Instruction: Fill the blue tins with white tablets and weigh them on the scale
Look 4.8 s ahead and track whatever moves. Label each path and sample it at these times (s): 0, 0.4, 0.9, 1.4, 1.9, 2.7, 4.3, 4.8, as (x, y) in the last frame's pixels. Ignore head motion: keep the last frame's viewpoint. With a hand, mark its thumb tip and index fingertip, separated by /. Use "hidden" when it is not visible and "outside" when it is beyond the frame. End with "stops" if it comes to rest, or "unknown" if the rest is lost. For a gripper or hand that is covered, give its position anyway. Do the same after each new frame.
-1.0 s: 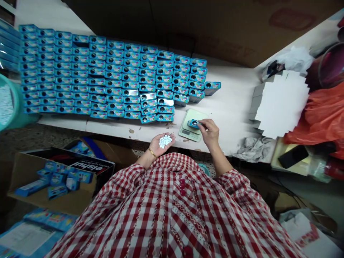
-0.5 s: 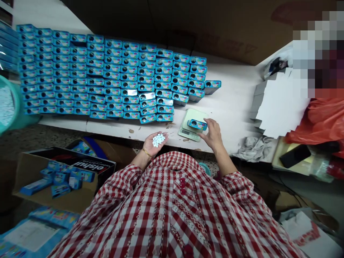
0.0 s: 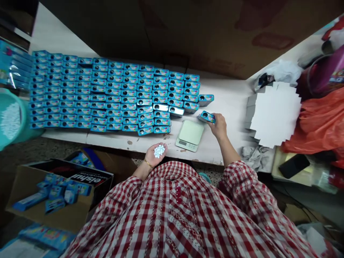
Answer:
pale green digital scale: (190, 135) (189, 136) (199, 143) (237, 190) (310, 184) outside hidden hidden
handful of white tablets: (159, 151) (158, 150) (168, 151) (182, 147) (200, 151) (234, 152) hidden hidden
left hand: (159, 144)/(161, 143) (160, 144)/(161, 143) (169, 146)/(172, 145) (185, 143)/(189, 142) (202, 147)/(207, 147) (233, 147)/(240, 146) outside (22, 132)/(35, 132)
right hand: (208, 122)/(210, 115) (191, 141)/(197, 126) (197, 152)/(203, 130) (233, 194)/(255, 190) (302, 184)/(339, 190) outside unknown

